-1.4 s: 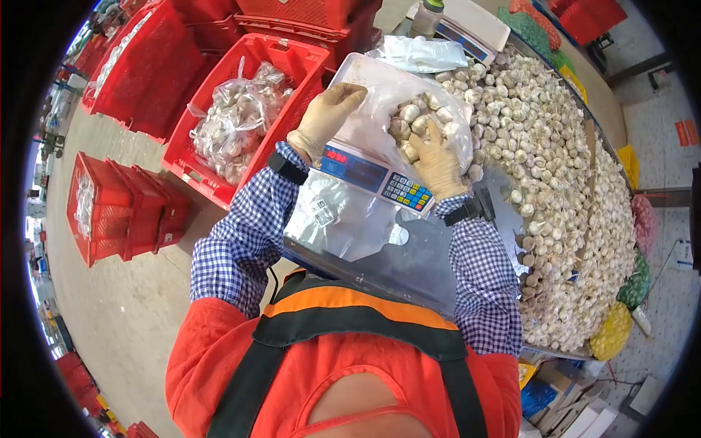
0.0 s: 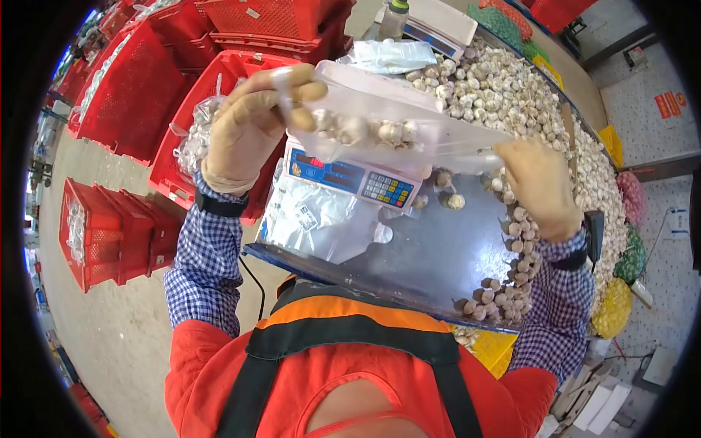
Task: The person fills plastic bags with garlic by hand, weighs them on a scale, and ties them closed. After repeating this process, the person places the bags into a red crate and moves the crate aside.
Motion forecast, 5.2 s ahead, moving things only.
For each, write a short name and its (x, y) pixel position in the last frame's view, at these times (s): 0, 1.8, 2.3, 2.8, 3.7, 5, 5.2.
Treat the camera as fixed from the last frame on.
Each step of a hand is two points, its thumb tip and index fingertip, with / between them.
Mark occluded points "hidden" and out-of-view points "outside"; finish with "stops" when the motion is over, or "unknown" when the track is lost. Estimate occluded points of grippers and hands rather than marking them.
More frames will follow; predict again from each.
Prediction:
clear plastic bag of garlic: (378, 129) (351, 228) (327, 238) (214, 126) stops
clear plastic bag of garlic: hidden hidden hidden (333, 227) (330, 226) (350, 183) (403, 224)
left hand: (266, 86)/(302, 66) (331, 201)/(345, 196) (318, 219)/(328, 207) (326, 199)/(322, 184) (281, 185)/(271, 179) (299, 145)/(301, 147) (335, 206)/(327, 189)
right hand: (510, 163)/(504, 153) (378, 244)/(370, 249) (332, 227)/(328, 220) (374, 228)/(377, 226) (390, 236)/(392, 234) (400, 215)/(390, 213) (439, 235)/(430, 232)

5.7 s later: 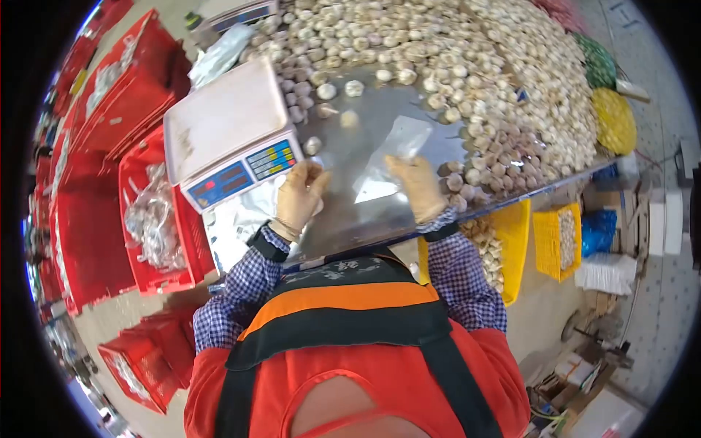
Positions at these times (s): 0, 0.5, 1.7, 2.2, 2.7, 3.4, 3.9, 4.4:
clear plastic bag of garlic: (392, 159) (420, 165) (466, 196) (483, 135) (455, 116) (221, 108) (202, 111) (205, 107)
left hand: (331, 179)/(319, 172) (391, 141)/(387, 128) (454, 189)/(456, 190) (473, 102)/(477, 109) (416, 83)/(419, 82) (178, 120)/(179, 116) (151, 130)/(156, 125) (160, 148)/(167, 147)
right hand: (388, 159)/(385, 165) (445, 144)/(443, 161) (469, 181)/(471, 183) (496, 145)/(507, 128) (493, 130)/(489, 117) (287, 93)/(288, 79) (314, 128)/(316, 114) (312, 105)/(318, 100)

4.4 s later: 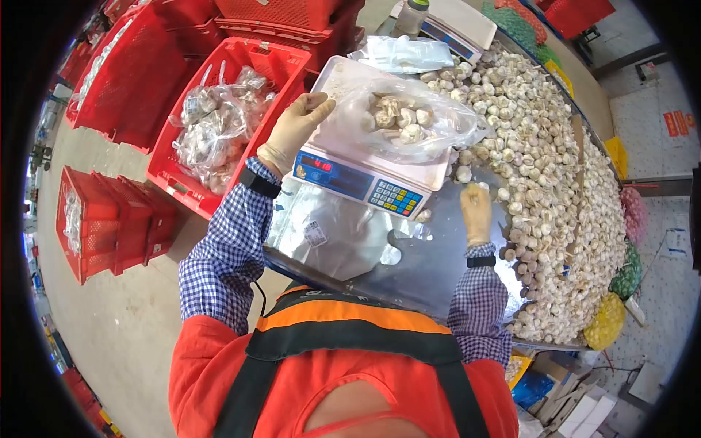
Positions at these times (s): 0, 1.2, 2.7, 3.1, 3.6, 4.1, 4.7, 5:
clear plastic bag of garlic: (405, 118) (398, 117) (339, 233) (332, 231) (330, 223) (214, 116) stops
clear plastic bag of garlic: hidden hidden hidden hidden hidden (344, 243) (347, 241) (362, 245)
left hand: (332, 103)/(326, 100) (351, 83)/(354, 89) (318, 181)/(324, 181) (362, 273)/(376, 260) (251, 168)/(270, 167) (342, 207)/(342, 194) (350, 231)/(346, 228) (375, 225)/(369, 209)
right hand: (463, 191)/(467, 189) (405, 112)/(415, 106) (398, 285)/(388, 276) (368, 254)/(355, 243) (367, 271)/(360, 262) (378, 261)/(383, 256) (373, 245)/(377, 242) (390, 234)/(386, 236)

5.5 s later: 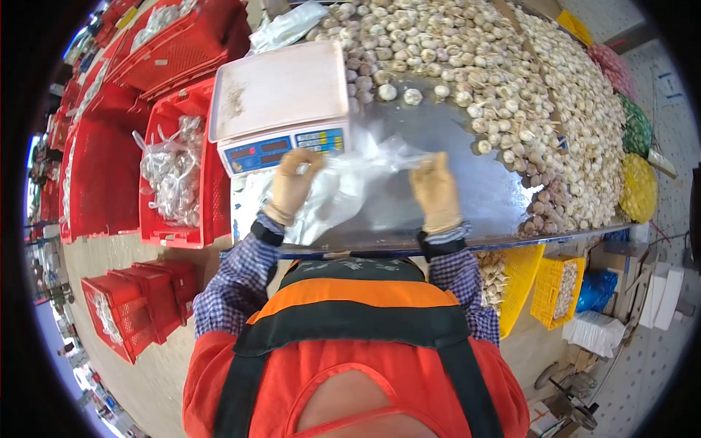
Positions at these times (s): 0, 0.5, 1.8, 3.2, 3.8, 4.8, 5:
clear plastic bag of garlic: (361, 170) (452, 205) (505, 131) (288, 69) (271, 79) (267, 87) (273, 85)
left hand: (322, 167)/(319, 166) (440, 180)/(443, 162) (483, 102)/(485, 105) (222, 72)/(223, 69) (222, 89)/(213, 83) (221, 96)/(220, 95) (237, 95)/(239, 96)
right hand: (437, 155)/(431, 159) (481, 191)/(487, 184) (527, 145)/(526, 137) (460, 95)/(465, 91) (287, 103)/(267, 63) (341, 72)/(328, 69) (301, 77)/(292, 73)

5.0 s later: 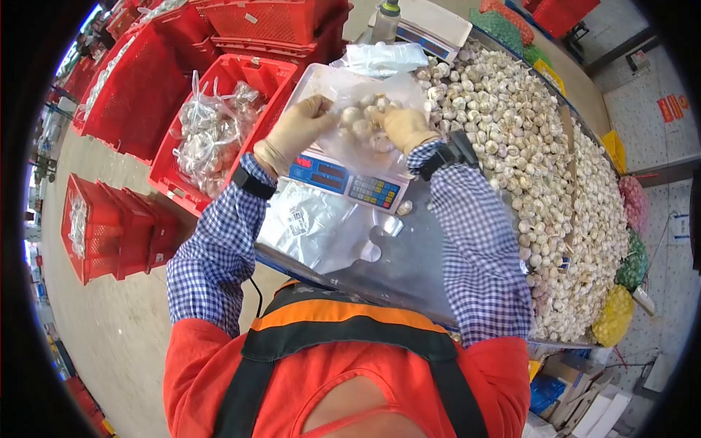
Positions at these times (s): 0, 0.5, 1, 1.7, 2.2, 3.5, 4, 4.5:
clear plastic bag of garlic: (367, 120) (370, 116) (361, 122) (338, 246) (333, 228) (219, 142) (210, 132) (210, 132)
left hand: (337, 115)/(334, 114) (355, 97)/(309, 59) (270, 88)/(293, 89) (364, 245)/(367, 207) (290, 184)/(294, 188) (188, 129)/(185, 121) (338, 224)/(333, 218) (333, 232)/(328, 223)
right hand: (390, 123)/(382, 113) (465, 167)/(455, 148) (465, 126)/(458, 123) (346, 240)/(344, 203) (371, 262)/(364, 263) (368, 215)/(368, 215) (358, 249)/(361, 245) (359, 247)/(361, 244)

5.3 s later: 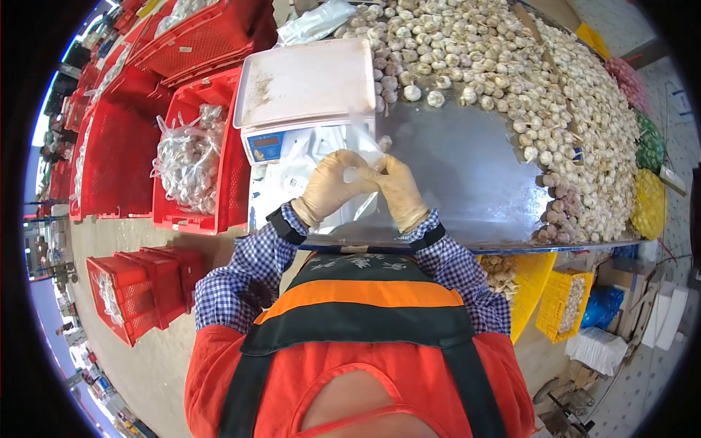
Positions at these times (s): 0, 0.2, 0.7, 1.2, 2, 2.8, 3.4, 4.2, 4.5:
clear plastic bag of garlic: (334, 170) (360, 166) (466, 155) (477, 153) (504, 189) (527, 123) (495, 125) (301, 75) (315, 74)
left hand: (374, 187)/(364, 171) (395, 181)/(385, 166) (372, 153)/(367, 150) (484, 164)/(473, 157) (479, 162)/(480, 158) (524, 100)/(522, 100) (452, 79)/(453, 81) (257, 83)/(256, 79) (265, 91)/(260, 84)
right hand: (363, 170)/(370, 178) (399, 169)/(404, 175) (524, 148)/(503, 143) (514, 150)/(494, 150) (533, 198)/(536, 194) (541, 132)/(549, 126) (537, 136)/(525, 129) (330, 60)/(327, 36) (317, 116)/(312, 99)

